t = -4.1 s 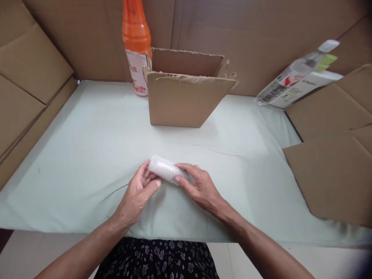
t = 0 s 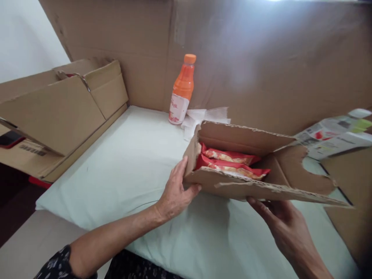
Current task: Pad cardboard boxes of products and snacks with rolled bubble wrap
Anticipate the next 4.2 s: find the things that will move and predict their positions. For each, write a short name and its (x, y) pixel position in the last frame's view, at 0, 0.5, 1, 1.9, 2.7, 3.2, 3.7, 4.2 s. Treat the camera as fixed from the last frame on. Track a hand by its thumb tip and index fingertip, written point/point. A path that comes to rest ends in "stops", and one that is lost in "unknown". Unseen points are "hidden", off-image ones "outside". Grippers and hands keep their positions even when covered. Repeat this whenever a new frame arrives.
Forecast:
cardboard box of red snack bags: (241, 167) (137, 126) (130, 105) (123, 106) stops
cardboard box of purple-and-white tissue packs: outside outside outside outside outside (242, 193) (194, 171) (186, 174)
left hand: (195, 184)/(187, 162) (131, 154)/(121, 141) (129, 128)/(121, 120) (154, 161)/(152, 151) (185, 192)/(184, 174) (181, 203)/(176, 177) (154, 185)/(153, 185) (154, 185)/(152, 189)
right hand: (244, 193)/(248, 190) (153, 139)/(160, 128) unknown

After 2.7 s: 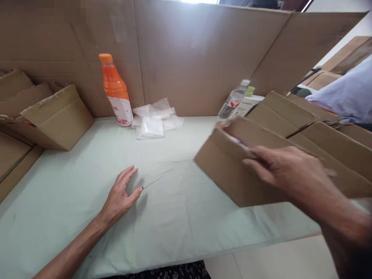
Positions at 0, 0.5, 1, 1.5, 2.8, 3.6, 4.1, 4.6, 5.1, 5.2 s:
cardboard box of purple-and-white tissue packs: (247, 167) (164, 166) (135, 163) (136, 168) (152, 132) stops
bubble wrap sheet: hidden hidden hidden (182, 119) (204, 166) (198, 168) (197, 230) (193, 201) stops
left hand: (139, 186)/(137, 169) (137, 197)/(131, 175) (107, 193)/(108, 193) (109, 193)/(110, 198) (130, 165)/(118, 152) (162, 222)/(175, 203) (177, 248)/(178, 253) (178, 201)/(177, 182) (185, 210)/(189, 211) (185, 209)/(189, 210)
right hand: (237, 160)/(244, 161) (209, 161)/(202, 158) (170, 144)/(165, 140) (187, 122)/(184, 128) (202, 165)/(196, 157) (213, 201)/(202, 199) (240, 256)/(212, 237) (207, 194)/(208, 184) (208, 191)/(207, 178) (205, 184)/(204, 175)

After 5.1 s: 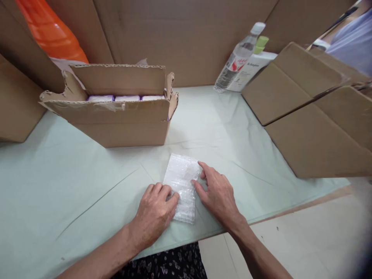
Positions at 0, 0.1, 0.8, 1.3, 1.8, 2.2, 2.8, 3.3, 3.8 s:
cardboard box of purple-and-white tissue packs: (119, 109) (119, 109) (119, 109) (119, 109) (119, 109) (119, 109) (119, 109) (119, 109) (164, 102)
bubble wrap sheet: (183, 188) (183, 188) (154, 184) (144, 184) (148, 184) (86, 58) (126, 99) (112, 91) (112, 91)
left hand: (171, 200)/(175, 201) (171, 199)/(175, 199) (130, 186)/(124, 163) (131, 190)/(136, 189) (119, 193)/(121, 195) outside (90, 87)/(84, 84) (5, 78)/(15, 73) (120, 130)/(114, 108)
right hand: (198, 178)/(197, 163) (194, 171)/(194, 160) (178, 175)/(182, 166) (150, 182)/(146, 177) (162, 170)/(166, 170) (148, 56)/outside (152, 91)/(155, 86) (198, 67)/(192, 70) (177, 120)/(184, 117)

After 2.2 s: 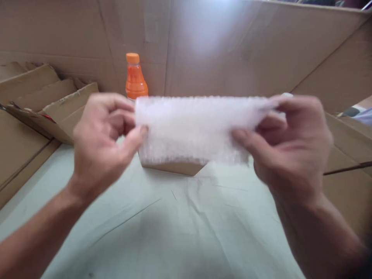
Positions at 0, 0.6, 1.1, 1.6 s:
cardboard box of purple-and-white tissue packs: (173, 165) (173, 165) (173, 165) (203, 143)
bubble wrap sheet: (195, 129) (176, 136) stops
left hand: (144, 127)/(131, 108) (155, 124)/(150, 121) (124, 120)/(125, 115) (168, 160)/(165, 141)
right hand: (231, 133)/(257, 111) (198, 135)/(203, 132) (247, 130)/(240, 130) (215, 160)/(218, 157)

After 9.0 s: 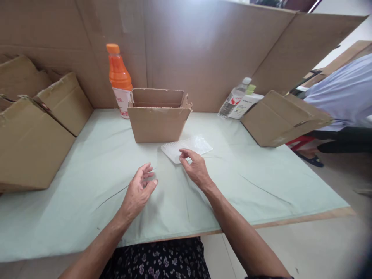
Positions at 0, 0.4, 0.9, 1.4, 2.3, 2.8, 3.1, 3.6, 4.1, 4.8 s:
long bubble wrap strip: (186, 148) (182, 153) (160, 171) (166, 171) (167, 174) (161, 201) (164, 191) (161, 172) (160, 167) (158, 172)
left hand: (157, 180)/(150, 165) (152, 181)/(150, 170) (137, 173)/(133, 166) (136, 168)/(139, 155) (122, 169)/(122, 169) (155, 150)/(159, 141) (135, 225)/(156, 204) (146, 185)/(150, 169) (150, 181)/(153, 170) (147, 181)/(146, 168)
right hand: (182, 157)/(180, 149) (182, 150)/(183, 147) (156, 165)/(151, 161) (165, 163)/(162, 155) (202, 169)/(204, 168) (171, 251)/(166, 233) (187, 216)/(177, 214) (171, 202)/(166, 190) (173, 183)/(169, 175) (167, 185)/(161, 181)

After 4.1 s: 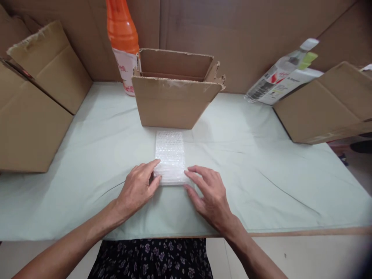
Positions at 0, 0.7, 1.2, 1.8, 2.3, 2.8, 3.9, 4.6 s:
cardboard box of red and orange snack bags: (173, 91) (173, 91) (173, 91) (173, 91) (180, 86) (166, 137) (168, 130) (99, 100)
long bubble wrap strip: (170, 159) (168, 164) (166, 185) (171, 189) (211, 146) (264, 89) (162, 147) hidden
left hand: (159, 173)/(162, 161) (155, 174)/(154, 158) (159, 183)/(153, 166) (156, 200)/(173, 182) (153, 89)/(164, 85) (120, 165)/(136, 165) (113, 160)/(106, 137) (96, 147)/(82, 134)
right hand: (185, 180)/(181, 171) (177, 180)/(171, 174) (174, 188)/(173, 175) (176, 195)/(173, 164) (221, 145)/(215, 138) (261, 105)/(270, 80) (219, 135)/(219, 132) (132, 106)/(135, 94)

